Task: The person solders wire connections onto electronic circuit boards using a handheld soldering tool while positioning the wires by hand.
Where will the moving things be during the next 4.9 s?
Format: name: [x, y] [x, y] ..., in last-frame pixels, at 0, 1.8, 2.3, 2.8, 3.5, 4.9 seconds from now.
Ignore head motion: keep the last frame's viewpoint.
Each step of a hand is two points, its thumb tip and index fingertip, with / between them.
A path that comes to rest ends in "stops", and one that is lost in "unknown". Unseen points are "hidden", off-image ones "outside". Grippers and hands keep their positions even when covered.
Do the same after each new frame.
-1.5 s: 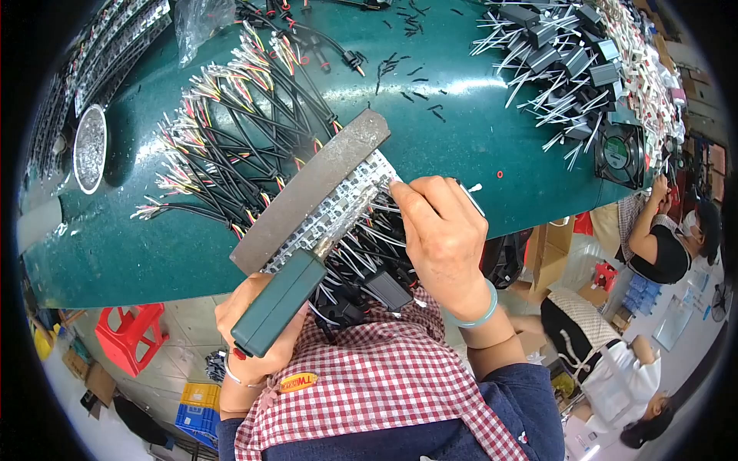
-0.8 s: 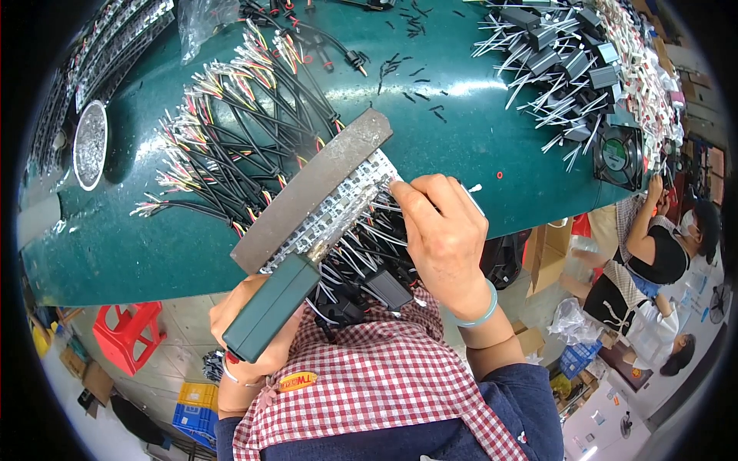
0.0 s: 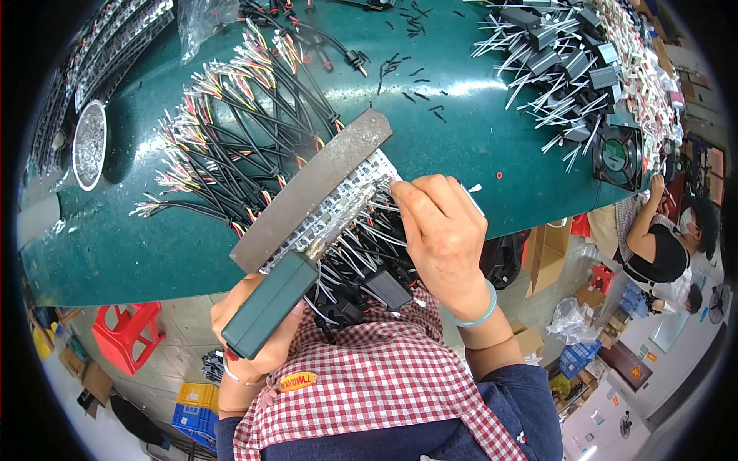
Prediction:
green soldering gun: [280, 294] [274, 291] [283, 286] [273, 292] [249, 294] [172, 266]
short black connector cable: [331, 41] [331, 41] [331, 41] [331, 41] [331, 41] [438, 81]
left hand: [298, 305]/[288, 289] [291, 305]/[276, 286] [297, 299]/[287, 281] [293, 303]/[282, 286] [276, 303]/[260, 279] [219, 279]/[186, 247]

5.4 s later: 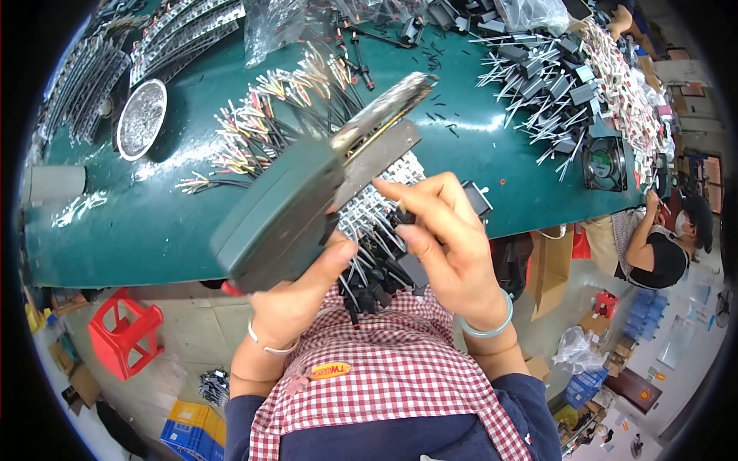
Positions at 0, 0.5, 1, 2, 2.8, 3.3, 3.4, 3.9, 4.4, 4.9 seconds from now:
green soldering gun: [294, 202] [325, 197] [311, 186] [320, 180] [298, 244] [304, 279] [307, 279] [314, 277] [302, 287] [296, 282]
short black connector cable: [417, 226] [407, 254] [406, 249] [408, 242] [432, 218] [425, 214] [426, 214] [425, 214] [431, 212] [436, 209]
left hand: [348, 247]/[317, 196] [374, 247]/[355, 199] [367, 229]/[345, 189] [371, 222]/[350, 184] [330, 274]/[311, 231] [322, 291]/[312, 273] [322, 291]/[314, 273] [326, 286]/[324, 268] [320, 294]/[316, 278] [316, 294]/[308, 274]
right hand: [406, 229]/[388, 186] [392, 260]/[392, 237] [389, 250]/[393, 226] [392, 237]/[397, 221] [417, 211]/[424, 200] [415, 206]/[421, 194] stops

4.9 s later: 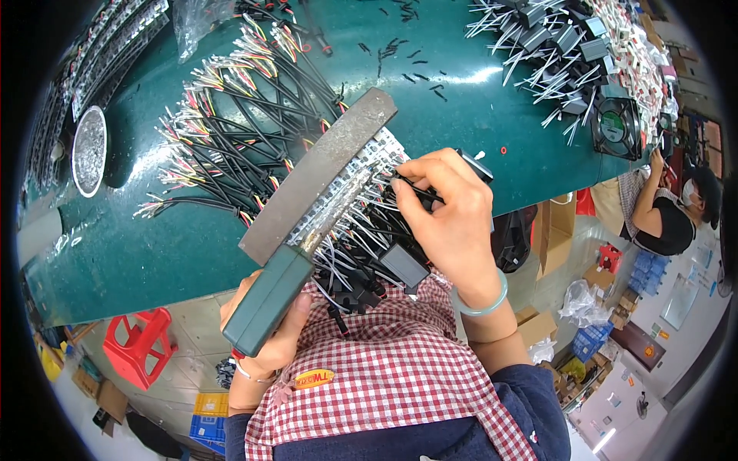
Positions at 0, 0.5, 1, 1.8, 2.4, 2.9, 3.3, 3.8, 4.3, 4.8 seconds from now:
green soldering gun: [277, 290] [286, 290] [301, 292] [272, 306] [284, 298] [292, 294] [292, 294] [262, 302] [89, 295] [136, 288]
short black connector cable: [424, 195] [416, 200] [411, 201] [416, 200] [413, 202] [409, 205] [407, 206] [406, 203] hidden hidden
left hand: [301, 300]/[288, 280] [304, 297]/[295, 280] [311, 299]/[300, 280] [297, 310]/[283, 290] [303, 306]/[292, 289] [306, 302]/[299, 287] [307, 300]/[300, 287] [287, 305]/[269, 290] [115, 268]/[98, 265] [167, 277]/[142, 270]
right hand: [401, 185]/[407, 174] [397, 188]/[406, 176] [399, 189]/[405, 175] [397, 187]/[406, 177] [393, 188]/[401, 177] [392, 189]/[402, 178] [390, 190]/[400, 180] [390, 188]/[400, 179] [423, 119]/[429, 111] outside

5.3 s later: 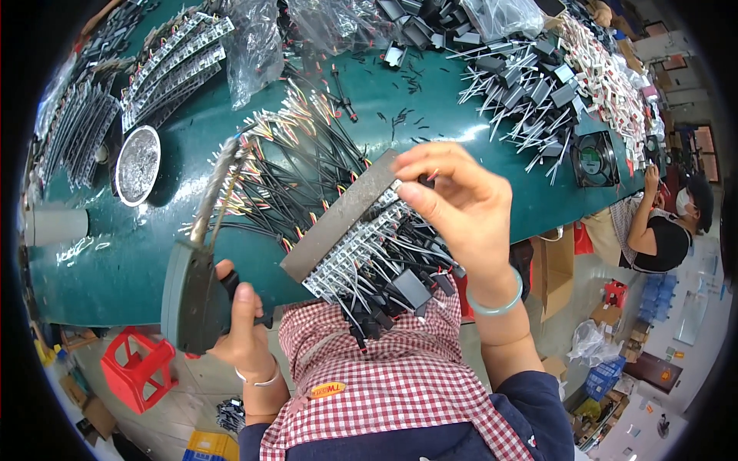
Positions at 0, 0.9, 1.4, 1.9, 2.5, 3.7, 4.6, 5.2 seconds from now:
green soldering gun: [196, 288] [305, 233] [295, 251] [297, 326] [309, 322] [308, 325] [294, 342] [302, 333]
short black connector cable: [401, 188] [386, 281] [405, 250] [404, 247] [402, 246] hidden [403, 245] [400, 247]
left hand: [240, 286]/[206, 263] [354, 271]/[333, 232] [335, 283]/[316, 249] [316, 330]/[307, 313] [326, 327]/[315, 308] [321, 331]/[312, 311] [308, 342]/[303, 326] [315, 337]/[311, 319]
right hand: [399, 191]/[402, 174] [371, 280]/[372, 256] [395, 245]/[397, 232] stops

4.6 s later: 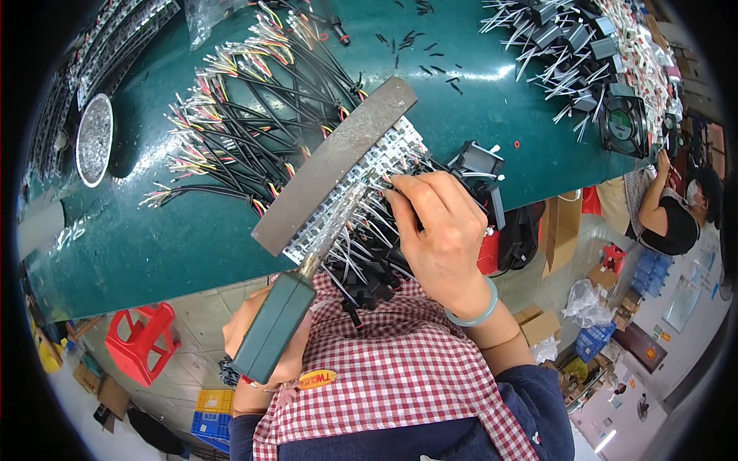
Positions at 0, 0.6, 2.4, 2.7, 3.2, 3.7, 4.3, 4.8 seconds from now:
green soldering gun: [281, 317] [289, 309] [157, 272] [164, 277] [211, 223] [235, 230] [255, 222] [270, 229]
short black connector cable: [333, 18] [333, 18] [332, 13] [300, 4] [311, 271] [333, 286] [347, 287] [371, 273]
left hand: [297, 315]/[289, 299] [304, 311]/[297, 292] [188, 261]/[162, 249] [203, 267]/[172, 250] [290, 269]/[242, 207] [301, 275]/[262, 217] [312, 281]/[282, 213] [328, 254]/[304, 216]
right hand: [396, 193]/[401, 182] [392, 195]/[399, 184] [324, 1]/outside [317, 1]/outside [329, 261]/[324, 248] [327, 282]/[324, 267] [334, 285]/[326, 261] [357, 250]/[358, 245]

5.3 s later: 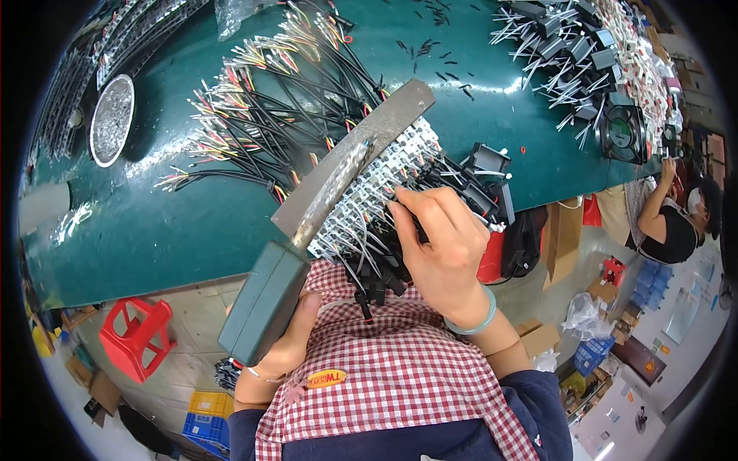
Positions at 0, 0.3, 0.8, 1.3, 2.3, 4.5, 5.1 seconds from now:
green soldering gun: [271, 293] [285, 306] [297, 300] [299, 302] [301, 306] [229, 334] [275, 306]
left hand: [313, 296]/[297, 273] [308, 308]/[297, 292] [313, 305]/[307, 287] [317, 304]/[303, 288] [313, 309]/[302, 291] [268, 319]/[249, 304] [297, 312]/[283, 294]

